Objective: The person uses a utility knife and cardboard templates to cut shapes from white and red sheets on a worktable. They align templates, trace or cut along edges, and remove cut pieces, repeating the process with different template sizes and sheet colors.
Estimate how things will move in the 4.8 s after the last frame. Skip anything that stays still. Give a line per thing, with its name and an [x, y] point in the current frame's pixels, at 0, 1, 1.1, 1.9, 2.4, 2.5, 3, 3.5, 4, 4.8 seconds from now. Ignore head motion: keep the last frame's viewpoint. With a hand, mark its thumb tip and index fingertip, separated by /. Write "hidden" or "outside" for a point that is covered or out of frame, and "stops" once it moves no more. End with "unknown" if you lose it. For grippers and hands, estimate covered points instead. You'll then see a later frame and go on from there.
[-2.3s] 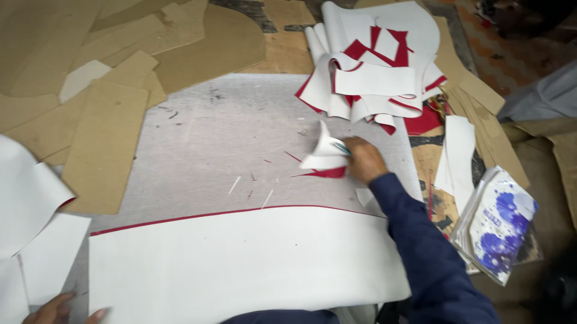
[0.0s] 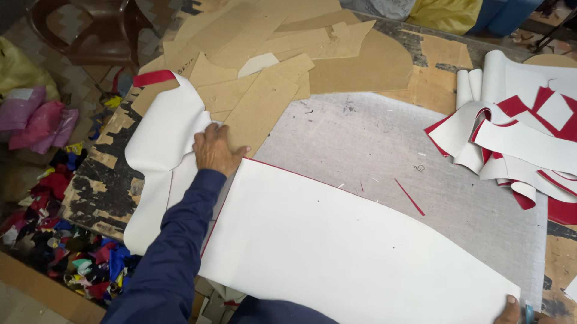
teal utility knife: [528, 313] [512, 318] [512, 318] [512, 318] [512, 318] [512, 318] [512, 318] [512, 318] hidden hidden
rectangular cardboard template: [259, 110] [291, 203] [295, 218] [298, 204] [297, 200] [296, 200] [293, 201] [289, 201] [298, 201] [309, 201]
left hand: [249, 147]/[229, 121] [277, 181]/[291, 172] [284, 195]/[294, 183] [242, 213]/[240, 192] [235, 208]/[236, 189] [235, 207]/[237, 190] [236, 211]/[240, 195] [285, 222]/[269, 185] [291, 221]/[269, 178] [289, 218]/[262, 183]
right hand: [513, 287]/[535, 300] [427, 274]/[461, 264] [369, 268]/[394, 242] [326, 246]/[342, 221] [324, 241]/[342, 217] [324, 241]/[342, 217] [325, 239]/[344, 215] [516, 302]/[529, 293] [547, 292]/[550, 288] [254, 170]/[247, 160]

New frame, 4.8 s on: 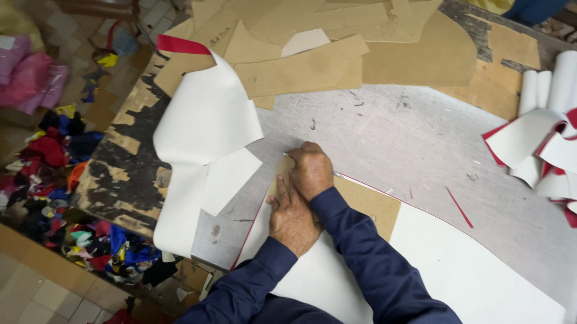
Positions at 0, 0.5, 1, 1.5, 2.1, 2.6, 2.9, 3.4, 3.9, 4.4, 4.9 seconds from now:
teal utility knife: hidden [497, 247] [321, 240] [436, 279] [490, 291] [445, 208] [445, 211] [445, 216] [446, 219] stops
rectangular cardboard template: [347, 200] [336, 203] [341, 208] [334, 204] [338, 205] [332, 203] stops
left hand: [332, 220]/[302, 179] [331, 222]/[308, 177] [287, 193]/[335, 182] [286, 192]/[331, 183] [318, 207]/[328, 187] [367, 245]/[390, 218] [366, 244]/[388, 218] [366, 237]/[398, 216] [369, 243]/[399, 215] [368, 248]/[399, 216] [370, 236]/[402, 215]
right hand: [296, 165]/[289, 153] [438, 217]/[431, 210] [284, 218]/[275, 207] [379, 258]/[368, 241] [424, 275]/[406, 257] [410, 258]/[400, 254] [424, 234]/[415, 224] [404, 224]/[414, 210] [404, 221]/[413, 209] [407, 223]/[415, 211] [407, 226]/[414, 212]

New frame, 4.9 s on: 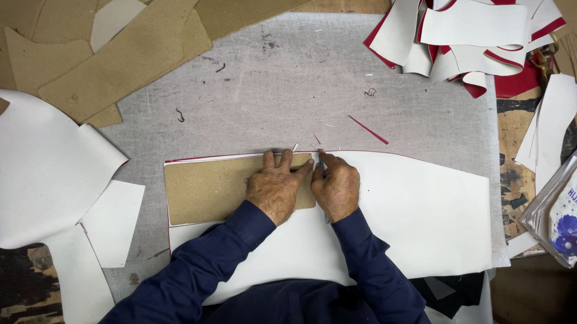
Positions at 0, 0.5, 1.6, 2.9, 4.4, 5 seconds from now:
teal utility knife: [322, 165] [327, 227] [382, 212] [470, 118] [324, 198] [372, 193]
rectangular cardboard template: [239, 188] [237, 188] [236, 181] [235, 241] [164, 51] [164, 51]
rectangular white and red cut piece: hidden hidden hidden [489, 7] [472, 6] [472, 6]
large irregular red and white sheet: [52, 184] [52, 184] [52, 184] [52, 184] [5, 175] [285, 202]
left hand: [288, 197]/[310, 162] [283, 201]/[309, 164] [281, 204]/[301, 161] [265, 248]/[255, 220] [3, 186]/outside [244, 233]/[211, 180]
right hand: [320, 169]/[321, 153] [324, 228]/[325, 212] [341, 210]/[325, 204] [523, 63]/[522, 55] [309, 196]/[303, 189] [346, 169]/[346, 159]

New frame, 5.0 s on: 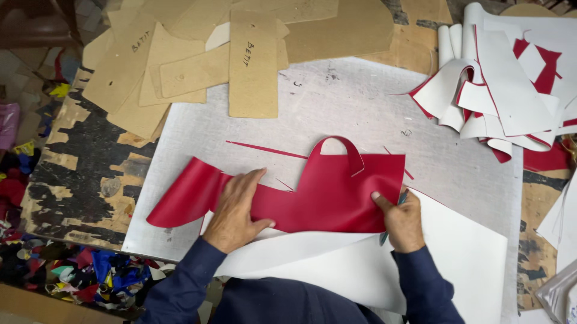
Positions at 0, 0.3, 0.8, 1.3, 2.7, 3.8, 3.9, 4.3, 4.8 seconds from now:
teal utility knife: [393, 218] [481, 166] [521, 202] hidden [473, 274] [413, 167] [348, 163] [340, 164] [392, 164]
large irregular red and white sheet: [316, 202] [382, 164] [406, 187] [431, 186] [425, 204] [446, 170] [436, 171] [429, 167] [450, 169]
left hand: [273, 220]/[262, 165] [238, 201]/[234, 170] [237, 197]/[246, 177] [276, 138]/[278, 109] [295, 144]/[289, 127] [286, 175]/[295, 129] [288, 178]/[295, 119] [285, 181]/[290, 115] [285, 184]/[296, 116]
right hand: [375, 191]/[376, 183] [446, 156]/[456, 138] [489, 189]/[497, 171] [544, 163]/[563, 163] [447, 266]/[486, 271] [418, 174]/[417, 167] [348, 168]/[349, 160] [307, 165]/[293, 151] [397, 168]/[390, 159]

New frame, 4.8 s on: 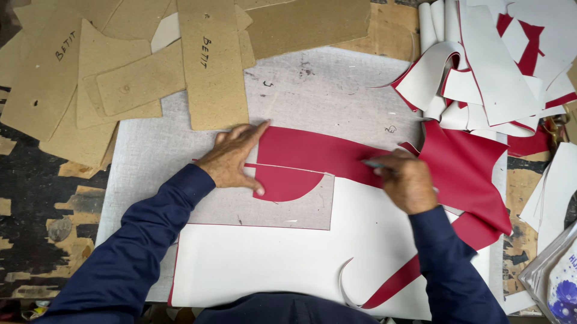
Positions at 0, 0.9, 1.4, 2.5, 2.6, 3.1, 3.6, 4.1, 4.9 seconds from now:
teal utility knife: [376, 165] [470, 111] [337, 142] [426, 153] [523, 119] [360, 191] [433, 143] [421, 185] [446, 218]
large irregular red and white sheet: [437, 171] [406, 137] [399, 155] [388, 180] [385, 168] [386, 157] [363, 127] [353, 140] [368, 130]
short red cut strip: hidden hidden hidden [365, 154] [433, 114] [495, 82] stops
left hand: [263, 197]/[268, 120] [245, 145]/[241, 130] [310, 140]/[311, 129] [345, 130]/[346, 125] [347, 125]/[341, 112] [356, 142]/[355, 133] [284, 120]/[276, 104] [270, 150]/[264, 117] [339, 107]/[323, 96]
right hand: [381, 169]/[374, 160] [457, 112]/[474, 97] [336, 146]/[341, 129] [392, 141]/[398, 165] [486, 98]/[519, 102] [347, 196]/[369, 182] [410, 138]/[416, 139] [395, 188]/[409, 170] [421, 234]/[427, 210]

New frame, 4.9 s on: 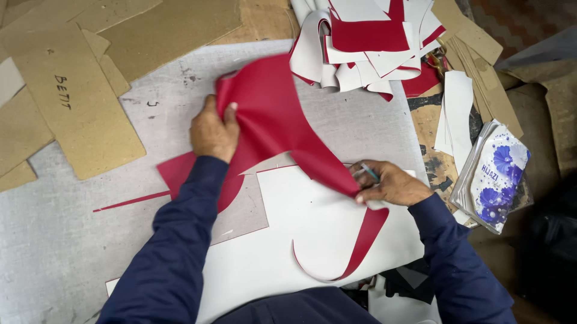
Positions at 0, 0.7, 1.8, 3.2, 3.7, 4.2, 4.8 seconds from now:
teal utility knife: [370, 173] [333, 80] [240, 158] [380, 102] [345, 105] [289, 121] [248, 104]
large irregular red and white sheet: [266, 117] [161, 191] [163, 190] [149, 193] [140, 197] stops
long tapered red strip: hidden hidden hidden [266, 118] [277, 117] [280, 119] [265, 120]
left hand: [233, 103]/[215, 97] [140, 239]/[72, 269] [108, 180]/[91, 172] [202, 141]/[188, 114] [253, 132]/[257, 119] [275, 132]/[278, 110] [228, 197]/[215, 175]
right hand: [353, 196]/[353, 172] [327, 86]/[337, 79] [240, 170]/[241, 148] [360, 100]/[363, 103] [349, 110]/[346, 99] [292, 135]/[288, 118] [240, 117]/[242, 96]

